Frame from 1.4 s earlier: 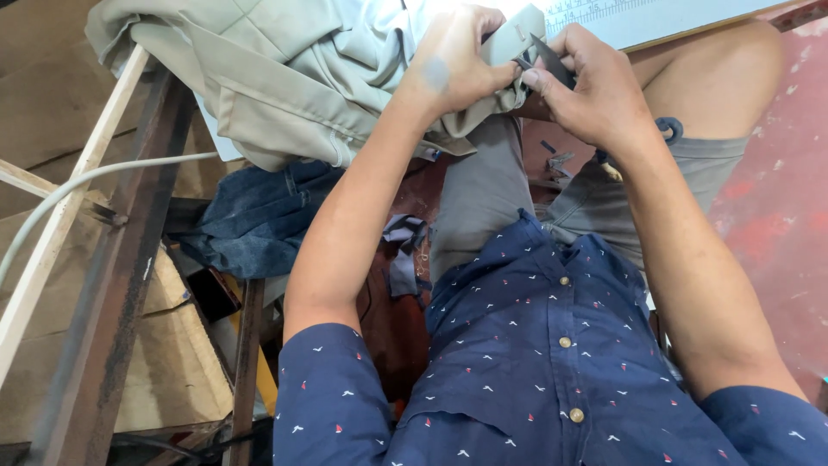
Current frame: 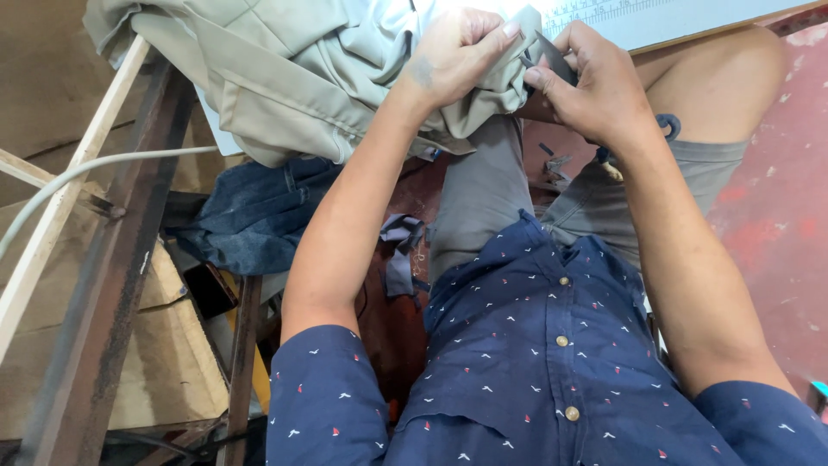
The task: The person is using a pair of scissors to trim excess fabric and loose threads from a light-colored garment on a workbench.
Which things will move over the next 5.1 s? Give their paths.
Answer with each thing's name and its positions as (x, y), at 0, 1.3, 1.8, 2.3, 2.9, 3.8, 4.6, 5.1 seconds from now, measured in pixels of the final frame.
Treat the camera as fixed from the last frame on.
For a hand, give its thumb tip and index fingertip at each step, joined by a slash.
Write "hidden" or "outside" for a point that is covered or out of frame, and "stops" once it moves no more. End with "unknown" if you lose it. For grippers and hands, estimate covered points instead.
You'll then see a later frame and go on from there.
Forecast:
large scissors with cloth-wrapped handles: (591, 98) (595, 98) (590, 106) (561, 113) (604, 87) (616, 81) (623, 74) (630, 68)
left hand: (517, 25)/(476, 55) (520, 69)/(495, 68) (519, 62)/(496, 52) (509, 36)/(498, 56) (489, 38)/(490, 56) (501, 36)/(494, 43) (505, 34)/(496, 39) (507, 35)/(499, 34)
right hand: (534, 74)/(557, 72) (526, 76)/(554, 77) (530, 68)/(561, 73) (531, 70)/(545, 69) (531, 66)/(549, 59) (537, 63)/(559, 64) (538, 60)/(567, 58) (537, 55)/(562, 53)

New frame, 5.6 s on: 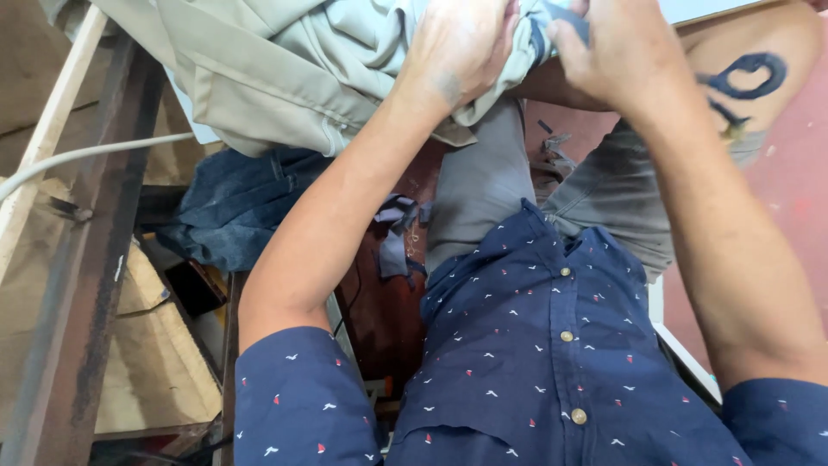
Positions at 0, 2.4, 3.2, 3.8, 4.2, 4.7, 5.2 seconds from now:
large scissors with cloth-wrapped handles: (649, 57) (647, 48) (613, 57) (595, 64) (592, 66) (596, 71) (588, 70)
left hand: (515, 10)/(504, 9) (509, 10)/(500, 9) (514, 12)/(503, 6) (524, 22)/(509, 25) (528, 25)/(524, 14) (510, 37)/(503, 32) (511, 37)/(503, 36)
right hand: (555, 29)/(580, 33) (547, 34)/(572, 13) (536, 24)/(567, 19) (535, 35)/(562, 27) (535, 33)/(558, 26) (529, 42)/(557, 35) (523, 45)/(552, 32)

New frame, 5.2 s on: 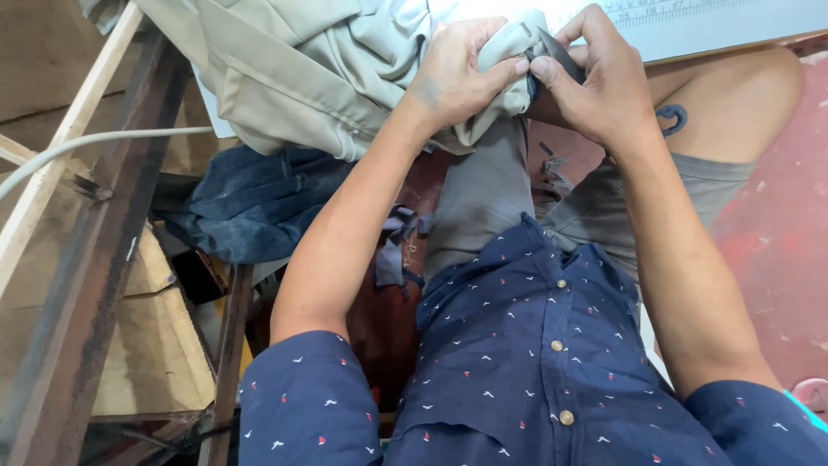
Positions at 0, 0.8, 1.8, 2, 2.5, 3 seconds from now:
large scissors with cloth-wrapped handles: (596, 95) (596, 103) (601, 109) (611, 104) (601, 101) (604, 97)
left hand: (527, 59)/(520, 58) (527, 64)/(525, 27) (525, 62)/(528, 54) (524, 62)/(515, 52) (498, 45)/(487, 54) (499, 36)/(495, 45)
right hand: (538, 68)/(565, 58) (537, 72)/(568, 69) (538, 67)/(565, 66) (546, 65)/(576, 62) (518, 69)/(548, 58) (522, 67)/(553, 59)

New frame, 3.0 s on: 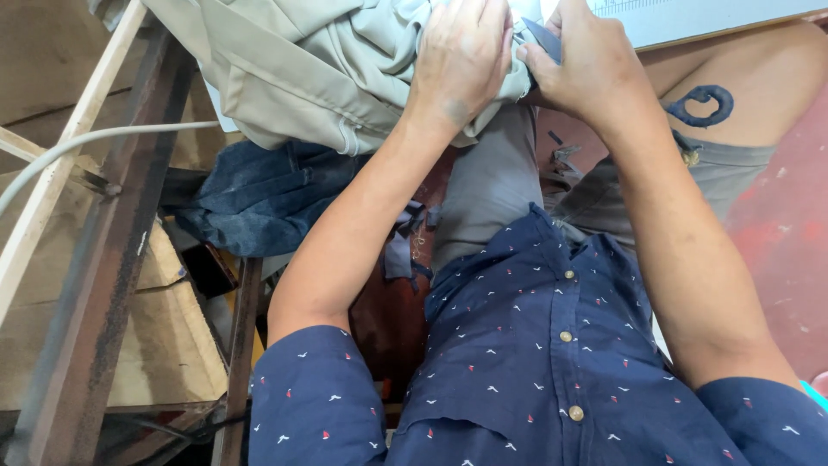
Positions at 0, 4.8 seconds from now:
left hand: (504, 20)/(500, 30) (522, 24)/(514, 23)

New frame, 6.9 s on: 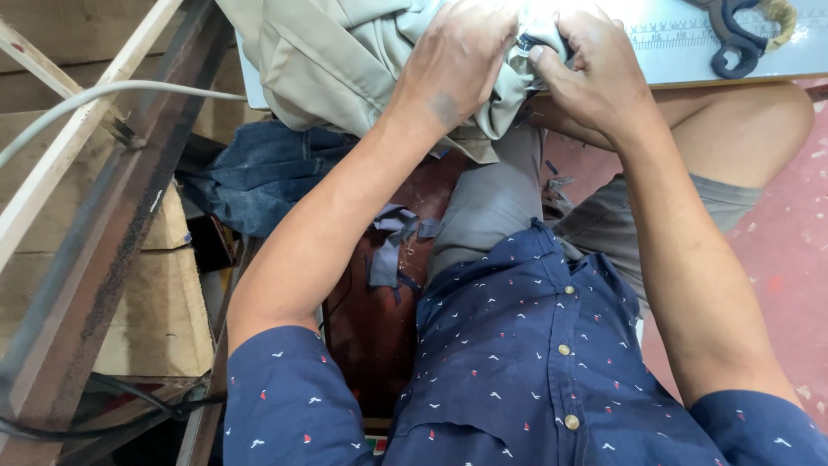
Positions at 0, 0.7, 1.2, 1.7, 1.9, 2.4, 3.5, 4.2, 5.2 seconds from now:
large scissors with cloth-wrapped handles: (715, 5) (715, 5) (715, 5) (715, 5) (705, 10) (688, 37) (575, 74) (657, 40) outside
light beige garment: (380, 57) (377, 53) (372, 38) (364, 33) (363, 29) (369, 32) (373, 32) (368, 33) (366, 44)
left hand: (510, 31)/(497, 41) (512, 45)/(490, 59) outside/(508, 41) outside/(502, 23) outside/(516, 23) (526, 2)/(518, 33) (530, 15)/(528, 29) (520, 12)/(524, 31) (516, 33)/(510, 24)
right hand: (540, 51)/(582, 59) (531, 46)/(561, 64) (551, 15)/(556, 42) outside outside (641, 12)/(639, 18) (551, 26)/(548, 32) (639, 9)/(651, 16) (539, 27)/(570, 42)

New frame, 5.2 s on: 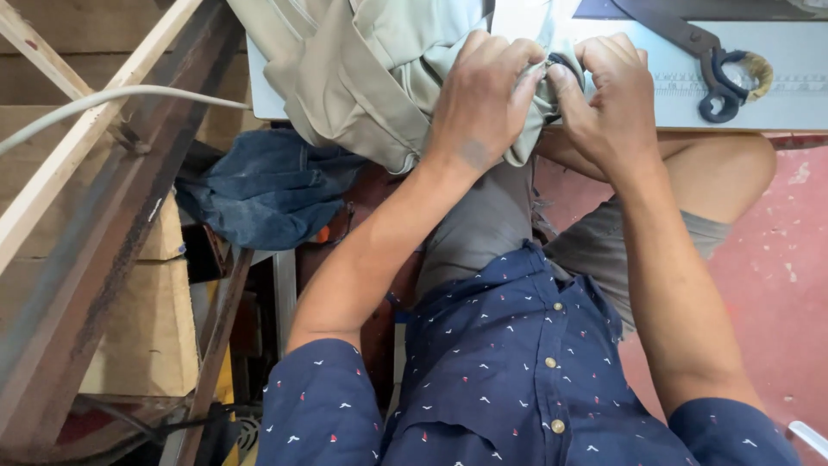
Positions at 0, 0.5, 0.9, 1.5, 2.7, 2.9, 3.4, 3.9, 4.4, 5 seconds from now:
light beige garment: (391, 71) (397, 75) (396, 78) (394, 78) (408, 77) (406, 82) stops
right hand: (556, 72)/(584, 88) (561, 70)/(586, 88) (565, 75)/(579, 92) (552, 72)/(585, 94) (572, 71)/(580, 82) (575, 75)/(591, 91) (581, 77)/(588, 64) (564, 90)/(572, 83) (570, 94)/(576, 93) (564, 87)/(570, 103)

